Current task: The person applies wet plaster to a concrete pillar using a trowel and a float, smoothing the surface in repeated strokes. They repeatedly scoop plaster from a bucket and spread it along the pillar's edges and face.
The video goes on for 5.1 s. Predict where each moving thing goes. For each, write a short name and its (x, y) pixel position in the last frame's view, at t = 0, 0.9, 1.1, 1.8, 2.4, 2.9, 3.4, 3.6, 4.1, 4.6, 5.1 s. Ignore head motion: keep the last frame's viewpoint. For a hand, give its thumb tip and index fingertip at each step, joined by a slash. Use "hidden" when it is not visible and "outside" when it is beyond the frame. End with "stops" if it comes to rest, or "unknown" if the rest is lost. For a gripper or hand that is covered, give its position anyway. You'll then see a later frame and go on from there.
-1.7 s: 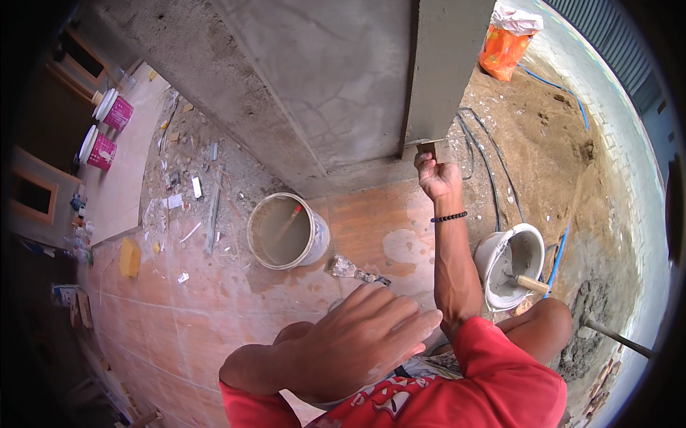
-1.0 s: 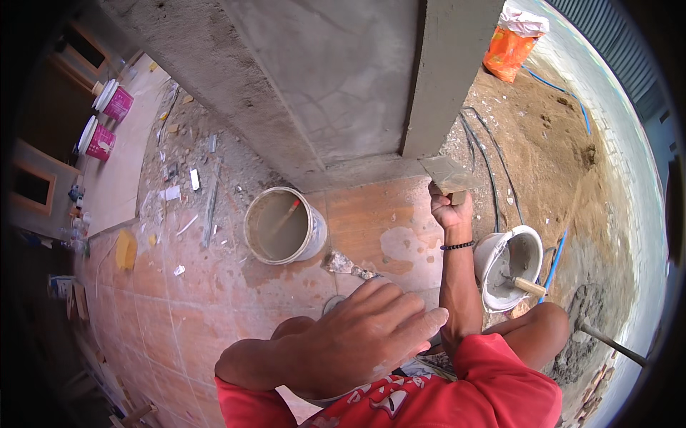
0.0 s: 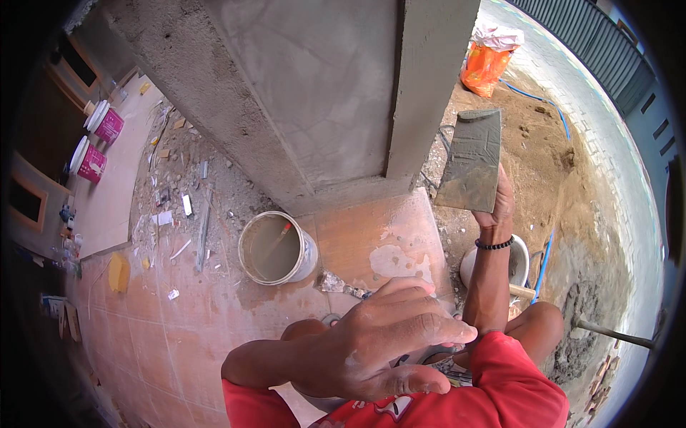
rectangular plastering float: (471, 159) outside (449, 19) outside (460, 109) outside (485, 87) (491, 122) (457, 48) (428, 56) outside
right hand: (498, 165)/(481, 139) outside (461, 28)/outside outside (469, 140)/(463, 107) outside (496, 88)/(474, 61) (499, 123)/(479, 95) (467, 56)/(462, 16) (430, 72)/(436, 29) outside

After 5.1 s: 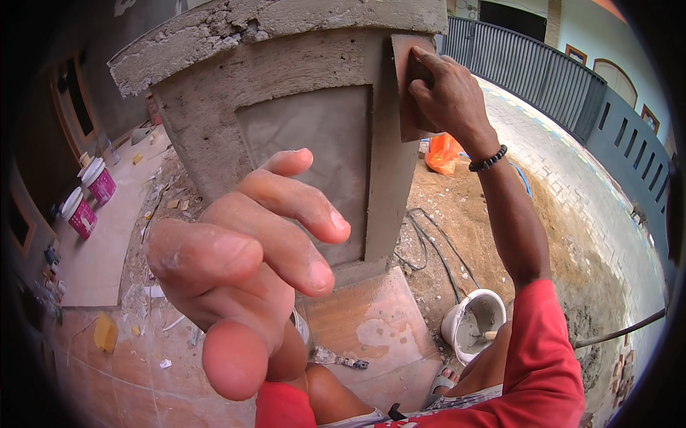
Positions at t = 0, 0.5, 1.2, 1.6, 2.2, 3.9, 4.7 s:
rectangular plastering float: (415, 88) (401, 165) (394, 137) (384, 227) (400, 288) (393, 271) (393, 266)
left hand: (221, 416)/(232, 246) (231, 379)/(268, 225) (282, 373)/(363, 202) (232, 285)/(272, 151) (290, 204)/(312, 148) (359, 139)/(375, 147) (342, 159)/(353, 155)
right hand: (419, 86)/(415, 60) (402, 175)/(404, 140) (408, 152)/(406, 117) (385, 239)/(387, 213) (407, 284)/(401, 281) (395, 269)/(390, 265) (399, 262)/(394, 257)

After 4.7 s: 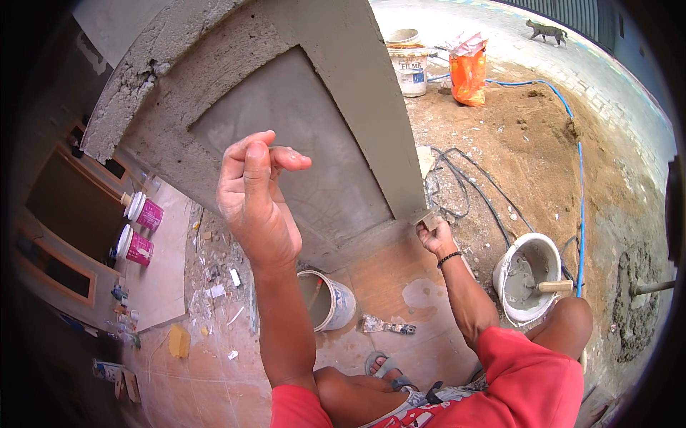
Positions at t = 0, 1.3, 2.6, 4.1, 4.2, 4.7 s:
rectangular plastering float: (424, 219) (385, 43) (371, 60) (403, 14) (395, 11) (423, 128)
left hand: (252, 146)/(271, 135) (254, 152)/(264, 147) (262, 145)/(274, 138) outside stops
right hand: (431, 213)/(424, 209) (415, 52)/(376, 43) (385, 71)/(371, 33) (406, 4)/outside outside (438, 122)/(409, 113)

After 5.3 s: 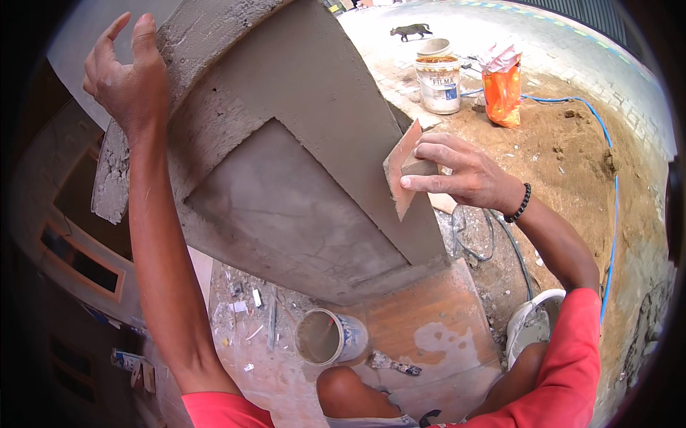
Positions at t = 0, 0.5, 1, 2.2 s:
rectangular plastering float: (404, 169) (463, 171) (439, 236) (426, 230)
right hand: (436, 182)/(406, 183) (475, 185)/(459, 151) (444, 240)/(434, 206) (430, 242)/(426, 212)

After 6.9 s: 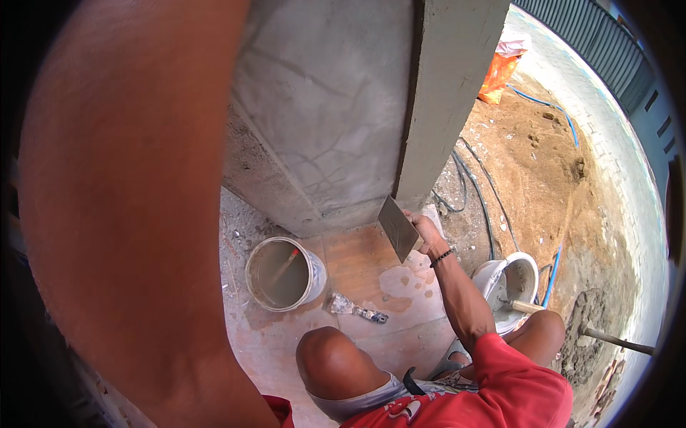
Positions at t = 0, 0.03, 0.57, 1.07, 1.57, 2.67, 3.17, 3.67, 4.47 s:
rectangular plastering float: (398, 228) (401, 226) (420, 204) (455, 163) (452, 32) (497, 3) (422, 211) outside (492, 18)
right hand: (401, 220)/(390, 214) (403, 218)/(392, 211) (427, 191)/(409, 178) (471, 152)/(441, 121) (452, 56)/outside (512, 10)/outside (423, 217)/(425, 193) outside (513, 37)/outside

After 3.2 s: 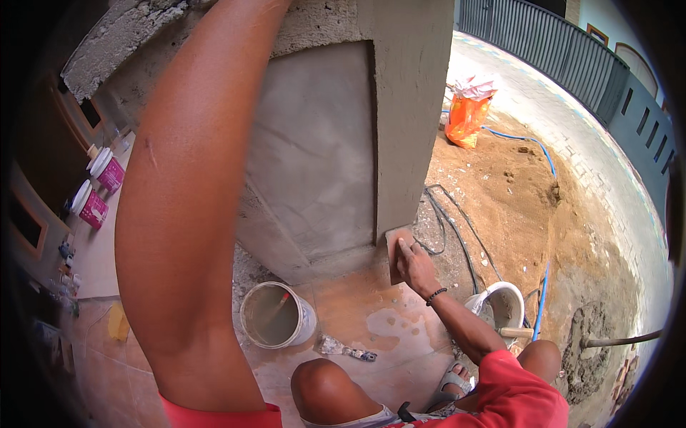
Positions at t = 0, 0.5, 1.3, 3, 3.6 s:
rectangular plastering float: (400, 255) (430, 46) (436, 74) (517, 213) (479, 278)
right hand: (402, 260)/(402, 238) (448, 41)/(443, 11) (456, 87)/(446, 51) (538, 199)/(519, 166) (497, 276)/(491, 262)

